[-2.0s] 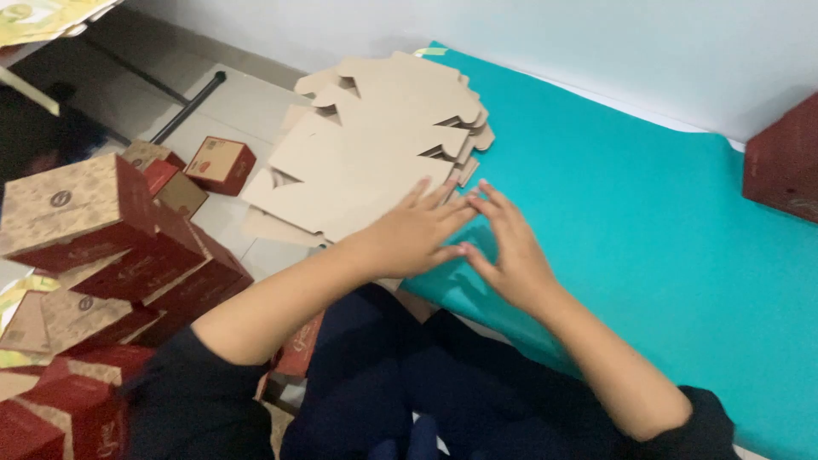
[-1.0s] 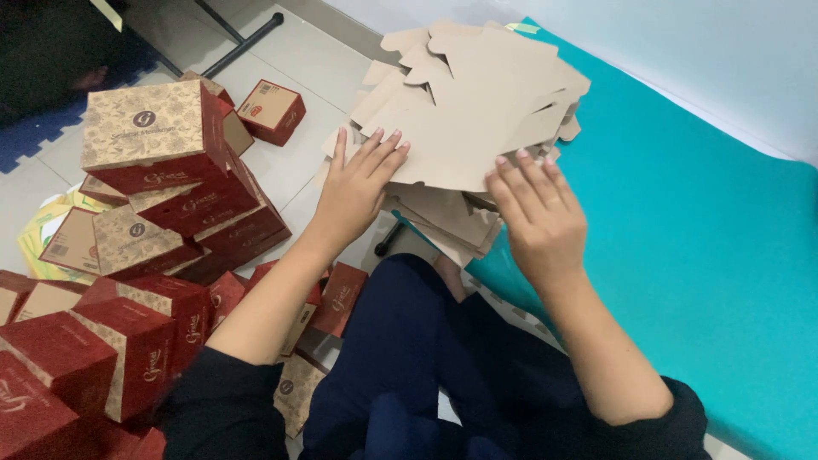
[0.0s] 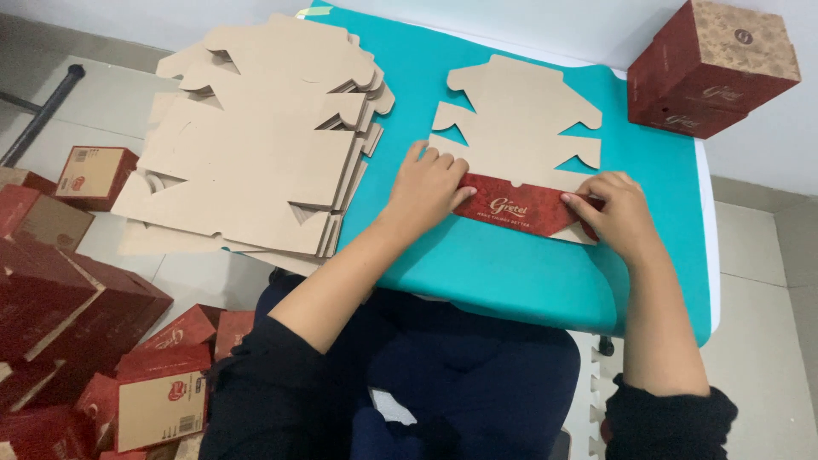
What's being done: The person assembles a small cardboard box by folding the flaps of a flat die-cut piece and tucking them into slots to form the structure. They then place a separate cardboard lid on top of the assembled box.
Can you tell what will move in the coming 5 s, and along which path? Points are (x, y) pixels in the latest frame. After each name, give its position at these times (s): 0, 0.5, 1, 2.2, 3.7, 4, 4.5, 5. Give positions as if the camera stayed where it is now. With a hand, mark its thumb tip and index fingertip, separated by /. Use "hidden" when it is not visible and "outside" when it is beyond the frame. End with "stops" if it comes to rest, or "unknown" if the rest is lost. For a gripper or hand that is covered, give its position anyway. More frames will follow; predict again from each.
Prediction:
red and tan die-cut cardboard box blank: (518, 143) (507, 137) (512, 131) (512, 137) (509, 127) (511, 127) (534, 156) (525, 154)
left hand: (471, 191)/(459, 172) (494, 209)/(486, 171) (488, 214)/(476, 162) (488, 224)/(473, 158) (485, 211)/(474, 156) (486, 210)/(474, 156) (487, 153)/(484, 141) (465, 147)/(459, 107)
right hand: (565, 197)/(578, 198) (485, 192)/(481, 159) (489, 200)/(494, 162) (506, 228)/(500, 177) (533, 209)/(527, 185) (540, 205)/(531, 187) (611, 178)/(606, 163) (572, 159)/(572, 138)

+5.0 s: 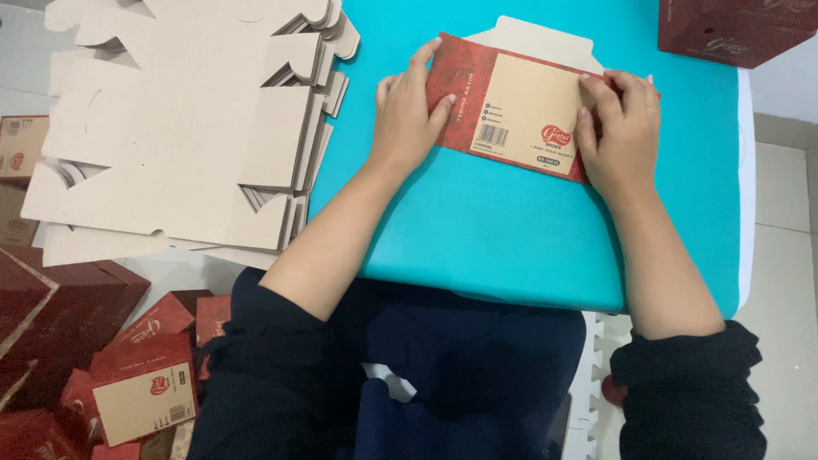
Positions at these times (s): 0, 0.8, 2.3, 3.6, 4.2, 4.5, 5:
red and tan die-cut cardboard box blank: (524, 105) (518, 127) (521, 88) (515, 48) (538, 60) (531, 67) (527, 65)
left hand: (450, 98)/(438, 45) (493, 183)/(507, 145) (475, 120)/(436, 36) (465, 110)/(433, 32) (429, 83)/(445, 50) (420, 85)/(414, 37) (484, 158)/(498, 131)
right hand: (584, 108)/(586, 80) (555, 128)/(573, 86) (567, 135)/(586, 106) (545, 148)/(543, 123) (596, 107)/(617, 79) (581, 119)/(594, 105) (521, 162)/(510, 137)

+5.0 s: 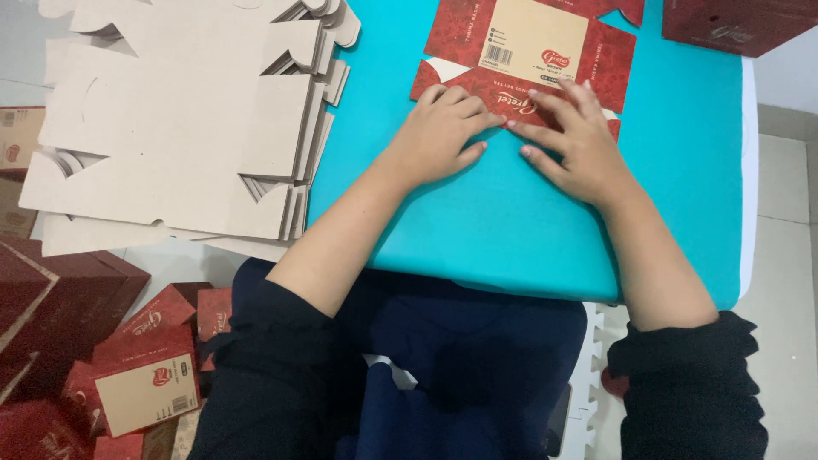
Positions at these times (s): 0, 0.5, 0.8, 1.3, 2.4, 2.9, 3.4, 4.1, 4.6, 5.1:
red and tan die-cut cardboard box blank: (530, 51) (532, 52) (532, 49) (535, 53) (581, 34) (641, 94) (550, 126) (546, 104) (538, 118) (539, 120)
left hand: (487, 146)/(500, 119) (485, 142)/(498, 124) (466, 99)/(463, 67) (451, 105)/(440, 58) (459, 74)/(440, 87) (432, 60)/(424, 41) (439, 77)/(431, 18) (408, 67)/(421, 14) (394, 83)/(414, 59) (395, 173)/(409, 143)
right hand: (523, 151)/(512, 126) (569, 124)/(572, 128) (579, 106)/(579, 89) (607, 96)/(608, 85) (732, 84)/(633, 70) (592, 178)/(592, 199) (546, 223)/(536, 190) (573, 142)/(621, 94) (571, 151)/(596, 114) (568, 144)/(594, 115)

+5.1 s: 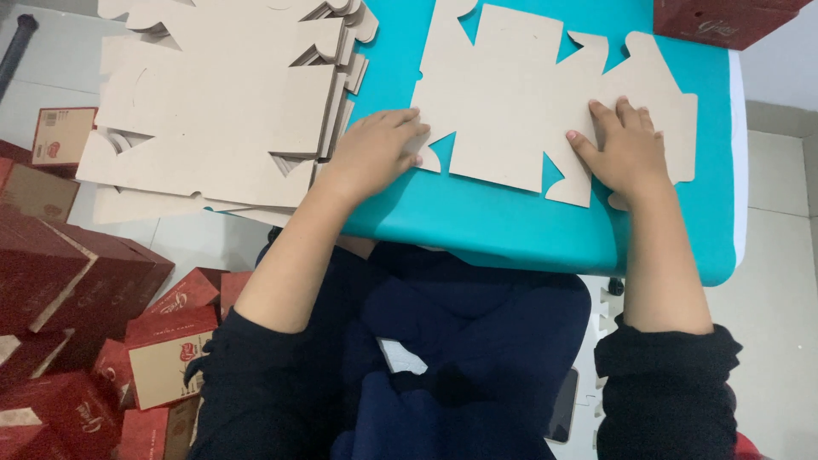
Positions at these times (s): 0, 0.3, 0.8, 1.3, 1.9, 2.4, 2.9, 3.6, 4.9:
red and tan die-cut cardboard box blank: (543, 109) (543, 108) (548, 106) (547, 106) (551, 106) (550, 88) stops
left hand: (412, 158)/(425, 131) (432, 176)/(429, 117) (422, 124)/(425, 109) (439, 125)/(435, 125) (427, 149)/(452, 130) (459, 160)/(459, 127) (483, 172)/(470, 131) (488, 185)/(472, 128) (527, 175)/(537, 141)
right hand: (570, 132)/(595, 107) (572, 133)/(589, 110) (456, 169)/(456, 135) (458, 161)/(449, 132) (452, 181)/(464, 138) (522, 130)/(533, 97) (488, 154)/(485, 136) (529, 166)/(540, 145) (555, 188)/(569, 163)

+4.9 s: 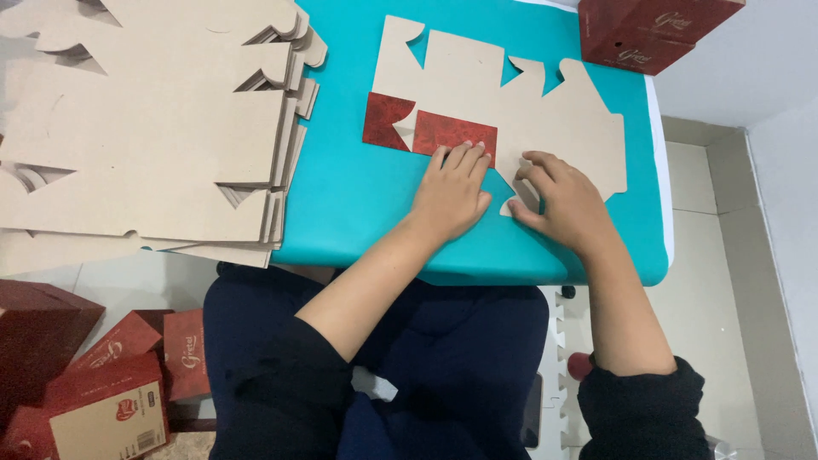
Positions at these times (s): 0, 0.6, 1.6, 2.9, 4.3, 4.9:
red and tan die-cut cardboard box blank: (498, 112) (502, 117) (502, 112) (501, 112) (497, 108) (480, 112)
left hand: (481, 192)/(488, 159) (480, 191)/(488, 159) (484, 195)/(493, 160) (485, 194)/(500, 170) (485, 193)/(502, 167) (489, 233)/(480, 185)
right hand: (508, 203)/(519, 179) (503, 215)/(515, 193) (554, 208)/(548, 176) (558, 231)/(563, 176) (598, 171)/(615, 157) (600, 200)/(596, 193)

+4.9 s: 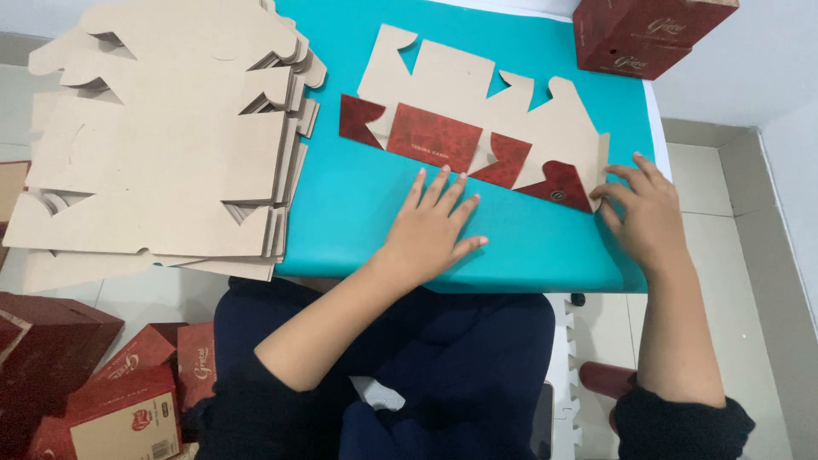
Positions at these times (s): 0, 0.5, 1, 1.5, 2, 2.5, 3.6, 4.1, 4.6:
red and tan die-cut cardboard box blank: (478, 123) (460, 132) (467, 131) (476, 132) (474, 133) (482, 133) (480, 124) (497, 118) (492, 108)
left hand: (487, 242)/(478, 194) (470, 310)/(450, 245) (443, 300)/(436, 237) (464, 291)/(435, 230) (465, 301)/(433, 229) (475, 266)/(436, 231) (447, 251)/(435, 225) (433, 220)/(421, 197) (428, 213)/(417, 193)
right hand: (601, 205)/(596, 199) (462, 250)/(462, 241) (454, 262)/(458, 231) (464, 258)/(466, 230) (471, 242)/(472, 239) (471, 241)/(480, 225) (469, 243)/(480, 227) (472, 233)/(480, 230) (438, 232)/(430, 208)

